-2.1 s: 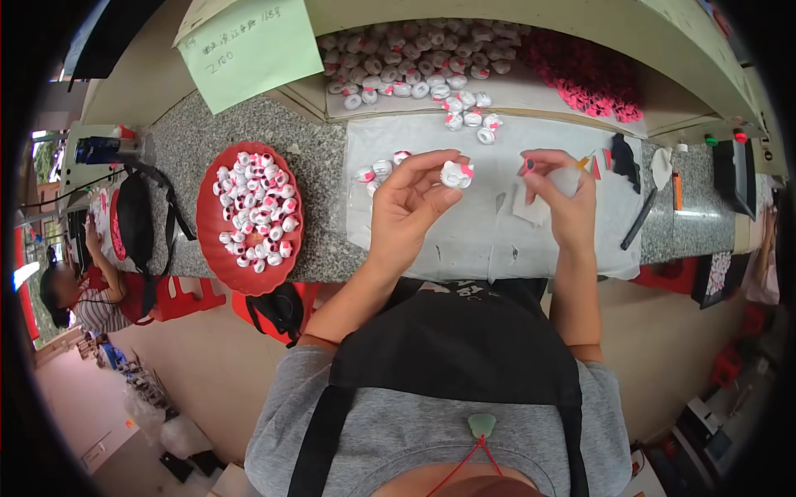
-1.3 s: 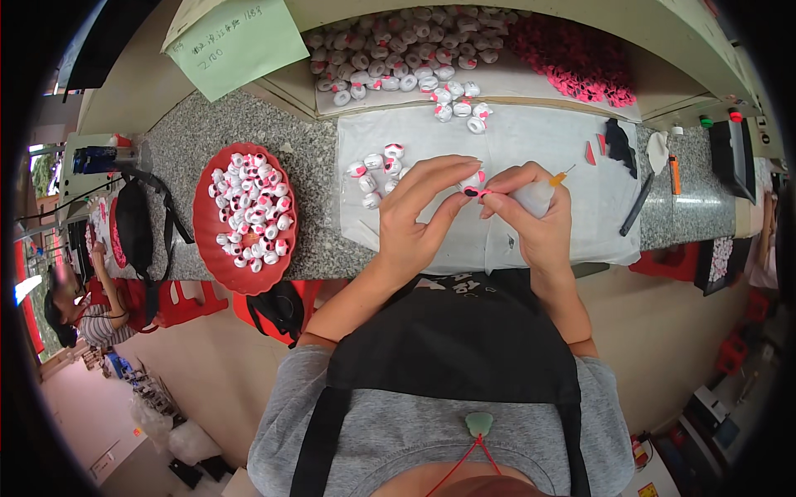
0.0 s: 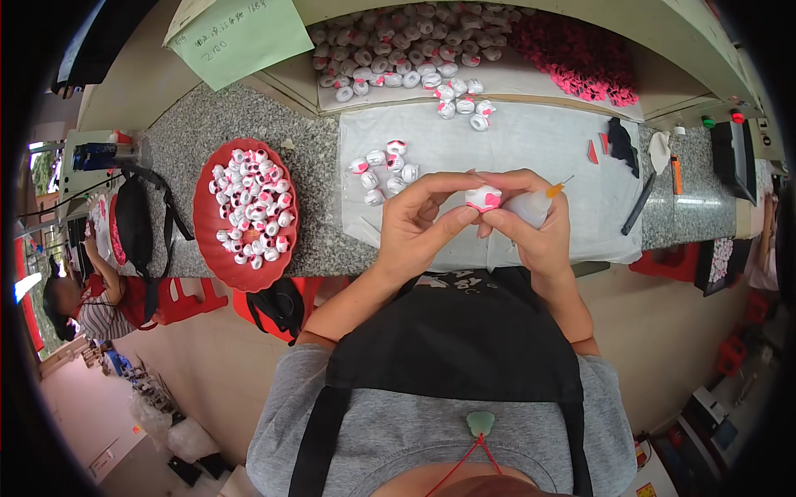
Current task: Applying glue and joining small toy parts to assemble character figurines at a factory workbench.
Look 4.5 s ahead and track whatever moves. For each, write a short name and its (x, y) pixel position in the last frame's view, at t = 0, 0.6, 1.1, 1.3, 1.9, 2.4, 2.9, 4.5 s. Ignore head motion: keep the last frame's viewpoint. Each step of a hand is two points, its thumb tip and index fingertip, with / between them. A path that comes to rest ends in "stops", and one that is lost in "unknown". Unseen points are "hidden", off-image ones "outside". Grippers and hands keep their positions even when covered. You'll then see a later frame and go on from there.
translucent glue bottle with orange nozzle: (529, 207) (528, 207) (521, 210) (518, 205) (549, 191) (576, 186) (560, 250) (545, 257)
white and pink toy head: (480, 122) (480, 122) (480, 122) (480, 122) (480, 122) (472, 137) (455, 176) (462, 186)
left hand: (470, 214)/(474, 181) (476, 221)/(477, 190) (472, 223)/(472, 195) (475, 217)/(475, 193) (466, 141)/(475, 122) (472, 154)/(474, 137) (458, 199)/(448, 153) (466, 208)/(459, 164)
right hand: (488, 215)/(484, 185) (494, 217)/(485, 189) (485, 222)/(479, 194) (488, 214)/(482, 192) (541, 198)/(549, 171) (571, 198)/(576, 168) (521, 265)/(580, 236) (512, 269)/(565, 248)

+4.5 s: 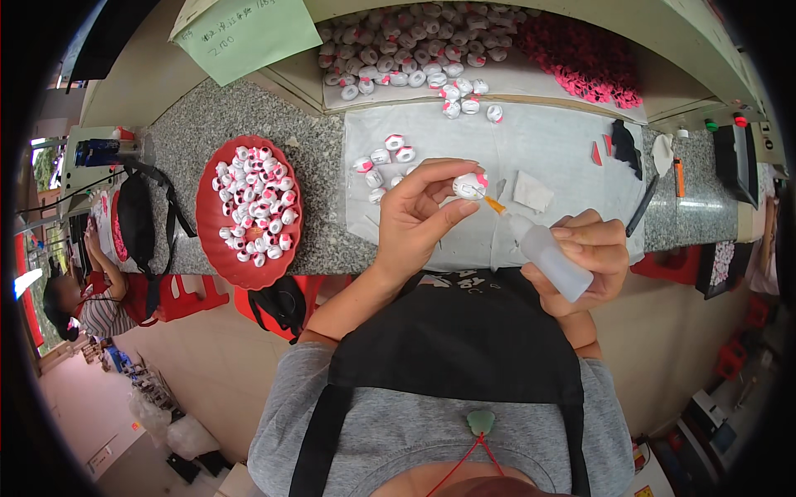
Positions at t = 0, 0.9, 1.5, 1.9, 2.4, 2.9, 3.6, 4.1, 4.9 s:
translucent glue bottle with orange nozzle: (551, 257) (553, 253) (569, 88) (551, 73) (538, 159) (546, 198) (527, 205) stops
white and pink toy head: (469, 185) (470, 182) (400, 145) (404, 153) (479, 163) (470, 175) (477, 187) (486, 201) (486, 197)
small pink and black toy part: hidden hidden hidden hidden (497, 146) (486, 200) (479, 198) (487, 213) (485, 209)
left hand: (472, 207)/(466, 163) (471, 206)/(471, 162) (401, 162)/(381, 123) (410, 168)/(396, 132) (478, 182)/(473, 140) (469, 194)/(469, 158) (471, 206)/(476, 172) (472, 216)/(479, 188) (476, 214)/(480, 182)
right hand: (518, 269)/(570, 248) (523, 261)/(570, 241) (559, 91)/(568, 80) (547, 81)/(553, 69) (502, 156)/(503, 143) (502, 204)/(510, 195) (488, 205)/(499, 180) (485, 220)/(490, 189) (493, 211)/(490, 182)

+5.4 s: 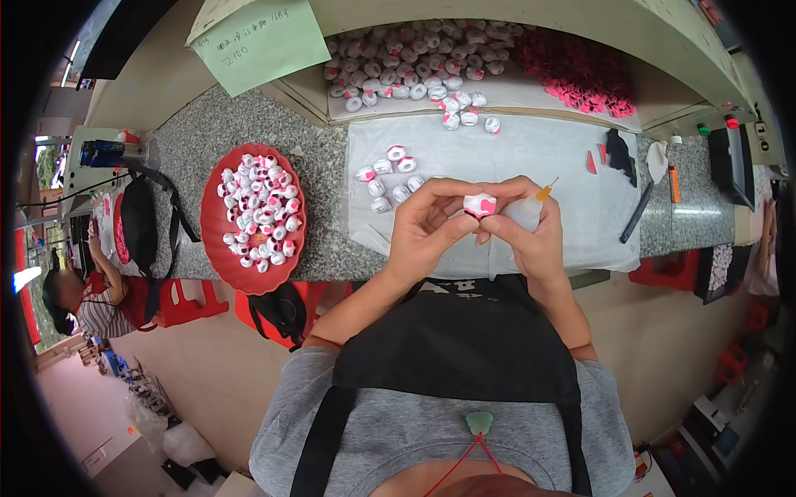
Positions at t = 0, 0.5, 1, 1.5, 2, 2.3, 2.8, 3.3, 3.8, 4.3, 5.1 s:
translucent glue bottle with orange nozzle: (524, 212) (524, 217) (553, 204) (555, 201) (597, 200) (562, 223) (533, 242) (536, 244) (537, 246) (538, 249) (532, 247)
white and pink toy head: (479, 205) (480, 210) (429, 186) hidden hidden hidden hidden hidden hidden hidden hidden
white and pink toy head: (493, 124) (493, 124) (493, 124) (481, 142) (467, 164) (454, 166) (453, 171) (457, 174) (458, 178) (457, 177) (462, 184)
left hand: (471, 217)/(474, 190) (473, 220)/(476, 196) (437, 191)/(433, 177) (491, 140)/(497, 131) (480, 178)/(479, 150) (449, 180)/(451, 146) (450, 190)/(444, 152) (454, 194)/(448, 156) (456, 198)/(450, 159) (455, 197)/(449, 159) (461, 204)/(457, 167)
right hand: (487, 221)/(486, 193) (487, 225)/(487, 198) (526, 201)/(525, 174) (549, 214)/(555, 186) (583, 211)/(604, 190) (534, 235)/(579, 213) (501, 254)/(549, 232) (501, 256)/(548, 235) (503, 254)/(552, 237) (503, 255)/(549, 237) (500, 257)/(542, 237)

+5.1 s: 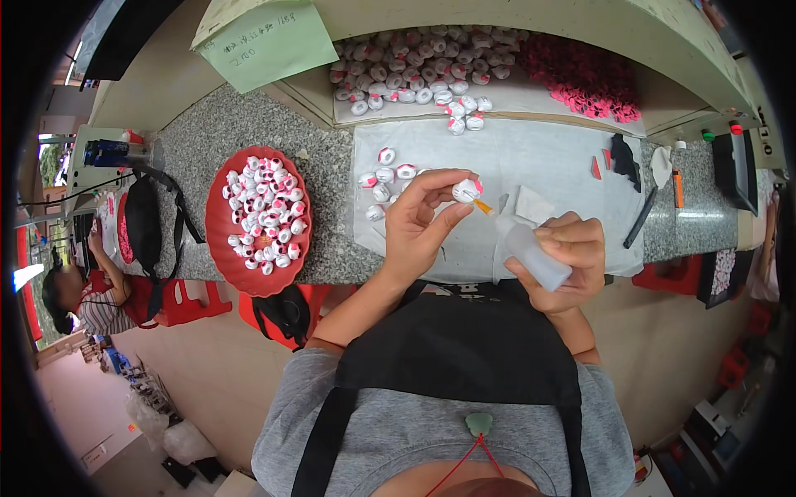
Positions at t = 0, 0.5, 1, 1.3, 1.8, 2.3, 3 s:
translucent glue bottle with orange nozzle: (536, 255) (537, 251) (582, 113) (555, 98) (523, 185) (535, 188) (531, 201)
white and pink toy head: (468, 190) (463, 186) (421, 158) (425, 164) (485, 181) (473, 188) (479, 192)
left hand: (466, 210)/(463, 173) (461, 204)/(455, 170) (420, 174)/(407, 140) (427, 181)/(416, 148) (482, 198)/(477, 162) (473, 203)/(466, 166) (473, 209)/(476, 181)
right hand: (505, 263)/(547, 245) (508, 256)/(548, 241) (564, 116)/(573, 107) (557, 105)/(564, 96) (497, 182)/(492, 171) (501, 187)/(504, 182) (494, 205)/(500, 200)

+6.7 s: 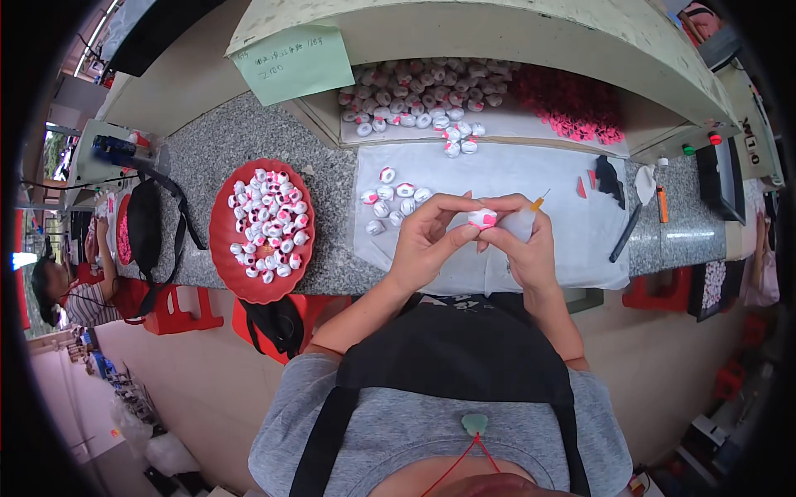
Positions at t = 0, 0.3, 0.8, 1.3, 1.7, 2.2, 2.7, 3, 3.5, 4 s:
translucent glue bottle with orange nozzle: (519, 224) (513, 229) (501, 236) (560, 227) (602, 251) (601, 235) (596, 233) (605, 238) (596, 262) (587, 219)
white and pink toy head: (483, 219) (478, 224) (440, 216) hidden hidden hidden hidden hidden hidden (443, 207)
black cloth scrap: (609, 179) (609, 179) (609, 179) (609, 179) (616, 183) (626, 187) (630, 182) (643, 184) (639, 168) (615, 186)
left hand: (473, 231)/(474, 206) (472, 236)/(470, 217) (438, 227)/(442, 211) (530, 181)/(535, 171) (596, 184)/(605, 181) (615, 198)/(614, 198) (615, 197)/(616, 198) (629, 202)/(630, 202) (633, 176)/(633, 170) (462, 125)/(460, 116)
right hand: (484, 229)/(483, 207) (480, 237)/(479, 216) (478, 240)/(474, 221) (557, 225)/(559, 209) (609, 242)/(611, 227) (615, 219)/(608, 212) (609, 214)/(601, 211) (621, 218)/(612, 215) (610, 244)/(601, 240) (590, 210)/(596, 198)

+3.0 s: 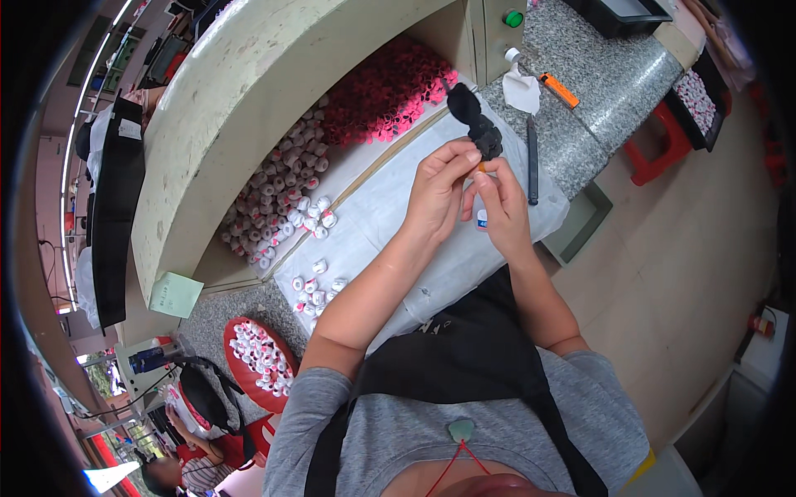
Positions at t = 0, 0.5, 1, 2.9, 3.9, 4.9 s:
translucent glue bottle with orange nozzle: (481, 207) (497, 232) (472, 191) (345, 317) (348, 322) (353, 318)
white and pink toy head: (320, 232) (320, 232) (320, 232) hidden (317, 287) (318, 285)
black cloth scrap: (475, 121) (484, 94) (480, 131) stops
left hand: (473, 154)/(479, 150) (481, 109)/(479, 102) (302, 221)/(299, 212) unknown
right hand: (481, 175)/(475, 178) (498, 204)/(490, 206) (467, 181)/(465, 164) (346, 332)/(334, 306) (345, 338)/(346, 309) (350, 328)/(345, 309)

